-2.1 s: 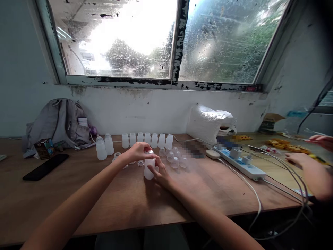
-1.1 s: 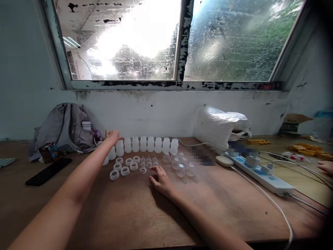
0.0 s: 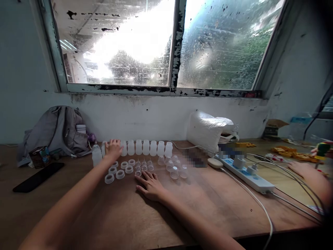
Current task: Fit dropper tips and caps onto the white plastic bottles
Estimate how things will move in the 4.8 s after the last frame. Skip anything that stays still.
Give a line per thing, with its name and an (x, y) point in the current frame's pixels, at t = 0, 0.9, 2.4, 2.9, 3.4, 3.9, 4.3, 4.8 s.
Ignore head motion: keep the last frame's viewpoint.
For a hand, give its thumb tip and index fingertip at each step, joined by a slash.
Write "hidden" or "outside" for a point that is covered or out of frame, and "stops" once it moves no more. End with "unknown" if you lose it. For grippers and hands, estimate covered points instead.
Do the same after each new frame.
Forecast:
white screw collar ring: (120, 174) hidden (136, 180) (141, 175) (142, 174) (144, 177) (140, 174) (139, 176)
clear silicone nipple tip: (138, 172) (138, 172) (139, 178) (144, 172) (144, 171) (147, 174) (142, 172) (142, 173)
left hand: (123, 146)/(120, 143) (130, 170)/(127, 165) (137, 171)/(137, 174) (140, 177)/(143, 171) (141, 181)/(143, 173) (143, 184)/(145, 176) (138, 176)/(140, 172) (134, 174)/(140, 171)
right hand: (138, 187)/(136, 176) (135, 187)/(133, 177) (141, 181)/(139, 176) (145, 174)/(146, 173) (145, 174)/(146, 172) (147, 174)/(148, 173) (142, 177)/(143, 174) (143, 171)/(143, 172)

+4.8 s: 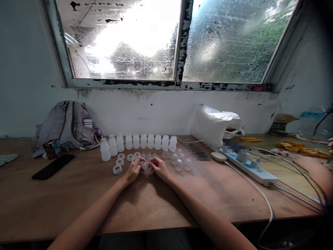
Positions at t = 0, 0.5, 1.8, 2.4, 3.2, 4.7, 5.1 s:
white plastic bottle: (129, 142) (129, 142) (132, 143) (148, 164) (147, 163) (145, 164) (149, 168)
white screw collar ring: (145, 167) (143, 164) (148, 159) (154, 154) (155, 157) (152, 158) (155, 161)
clear silicone nipple tip: (147, 165) (147, 163) (152, 159) (158, 153) (158, 154) (155, 155) hidden
left hand: (141, 165)/(146, 163) (145, 168)/(147, 161) (133, 140)/(132, 138) (153, 170)/(147, 152) (150, 168)/(148, 158) (149, 164)/(148, 158) (152, 166)/(155, 165)
right hand: (149, 163)/(149, 164) (152, 162)/(151, 163) (155, 158)/(154, 160) (162, 151)/(160, 154) (161, 152)/(159, 152) (155, 156)/(152, 155) (158, 154)/(152, 152)

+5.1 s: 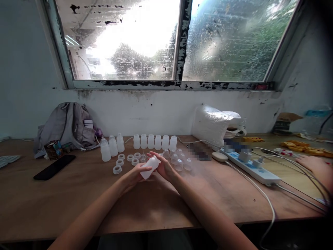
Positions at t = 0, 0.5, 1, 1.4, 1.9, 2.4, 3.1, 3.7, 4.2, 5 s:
white plastic bottle: (148, 169) (152, 169) (153, 169) (154, 168) (148, 164) (145, 162) (147, 165) (148, 169) (148, 171) (150, 166)
white screw collar ring: (155, 161) (157, 162) (158, 161) (158, 163) (155, 159) (152, 157) (155, 160) (157, 166) (157, 169) (154, 159)
clear dome cap: (179, 165) (179, 165) (179, 165) (179, 165) (179, 165) (167, 148) (161, 157) (161, 165) (161, 169) (157, 157)
left hand: (152, 167)/(155, 165) (156, 170)/(157, 167) (156, 171)/(158, 170) (157, 175)/(157, 165) (151, 168)/(149, 155) (149, 166)/(147, 156) (150, 169)/(150, 158) (151, 175)/(151, 163) (152, 176)/(151, 166) (154, 173)/(153, 161)
right hand: (158, 154)/(152, 153) (158, 153)/(153, 153) (158, 153)/(154, 154) (157, 156)/(156, 155) (171, 150)/(174, 150) (171, 146)/(171, 146) (163, 150)/(166, 156) (160, 153)/(161, 165) (162, 155)/(162, 167) (162, 152)/(153, 158)

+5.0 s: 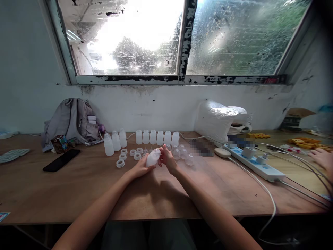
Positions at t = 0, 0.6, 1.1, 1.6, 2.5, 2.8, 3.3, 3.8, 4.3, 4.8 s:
white plastic bottle: (152, 159) (148, 157) (146, 147) (132, 137) (129, 137) stops
white screw collar ring: (156, 153) (148, 148) (143, 137) hidden hidden (128, 132) stops
white screw collar ring: (137, 156) (137, 156) (137, 156) (137, 156) (137, 156) (138, 157) (142, 158) (146, 158) (146, 164) (147, 165)
clear silicone nipple tip: hidden hidden hidden hidden (158, 153) (157, 155) (156, 157) (150, 162) stops
clear dome cap: (158, 151) (148, 145) (142, 133) hidden hidden (128, 128) stops
left hand: (155, 167)/(155, 155) (151, 159)/(146, 147) (147, 133)/(143, 132) (136, 129)/(132, 128) (138, 139)/(136, 139) (141, 160)/(139, 159) (143, 161)/(142, 158) (146, 163)/(147, 156) (148, 168)/(149, 159) (148, 164)/(148, 161)
right hand: (164, 146)/(155, 152) (158, 150)/(156, 154) (157, 153)/(155, 156) (157, 156)/(155, 156) (159, 157)/(156, 157) (161, 157)/(160, 155) (156, 157)/(158, 157) (150, 165)/(148, 162) (154, 163)/(149, 157) (153, 165)/(147, 160)

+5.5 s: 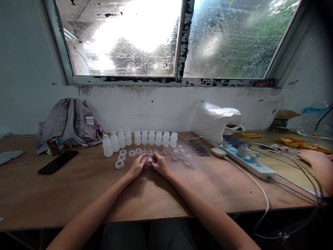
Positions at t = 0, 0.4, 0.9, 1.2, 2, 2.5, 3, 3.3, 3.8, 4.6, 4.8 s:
white plastic bottle: (137, 138) (137, 138) (137, 138) (137, 138) (137, 138) (137, 138) (137, 138) (137, 138) (138, 138) (140, 141) (144, 157)
white screw collar ring: (148, 162) (152, 161) (151, 161) (150, 162) (151, 161) (144, 160) (144, 159) (145, 157) (154, 154) stops
clear silicone nipple tip: (149, 160) (153, 159) (152, 159) (151, 160) (152, 160) (146, 159) (148, 158) (149, 156) (158, 154) stops
left hand: (146, 158)/(149, 155) (150, 163)/(153, 156) (150, 167)/(152, 157) (149, 168)/(152, 159) (149, 164)/(150, 160) (143, 162)/(143, 157) (143, 158)/(145, 154) (148, 161)/(146, 154) (139, 141)/(139, 134) (140, 139)/(138, 134) (144, 151)/(142, 145)
right hand: (152, 161)/(152, 160) (153, 160)/(155, 159) (153, 160)/(154, 159) (152, 161)/(154, 160) (152, 161)/(151, 159) (147, 162)/(146, 157) (150, 158)/(149, 158) (152, 157)/(152, 158) (159, 152)/(159, 155) (160, 152)/(160, 153) (161, 151)/(161, 152)

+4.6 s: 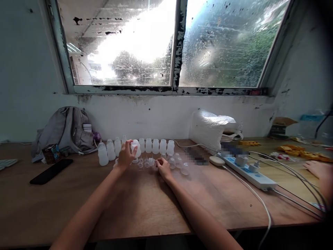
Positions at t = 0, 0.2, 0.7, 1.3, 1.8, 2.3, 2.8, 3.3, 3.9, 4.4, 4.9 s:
white plastic bottle: (135, 149) (138, 166) (140, 164) (142, 165) (143, 167) (143, 168) (147, 173) (151, 176) (145, 166) stops
clear dome cap: (185, 169) (185, 169) (185, 169) (185, 169) (185, 169) (185, 169) (185, 169) (185, 169) (185, 169) (164, 155) (153, 160)
left hand: (136, 147)/(134, 143) (138, 160)/(137, 153) (145, 167)/(139, 156) (141, 171)/(143, 160) (142, 171)/(145, 162) (145, 172)/(146, 162) (151, 173)/(152, 168) (155, 172)/(156, 173) (145, 172)/(145, 160) stops
right hand: (156, 160)/(156, 162) (157, 160)/(157, 161) (156, 159)/(156, 158) (154, 160)/(155, 160) (155, 158)/(158, 166) (155, 158)/(159, 164) (153, 160)/(150, 157) (154, 159)/(151, 157) (175, 156)/(180, 158) (167, 153)/(168, 151) (157, 160)/(156, 156)

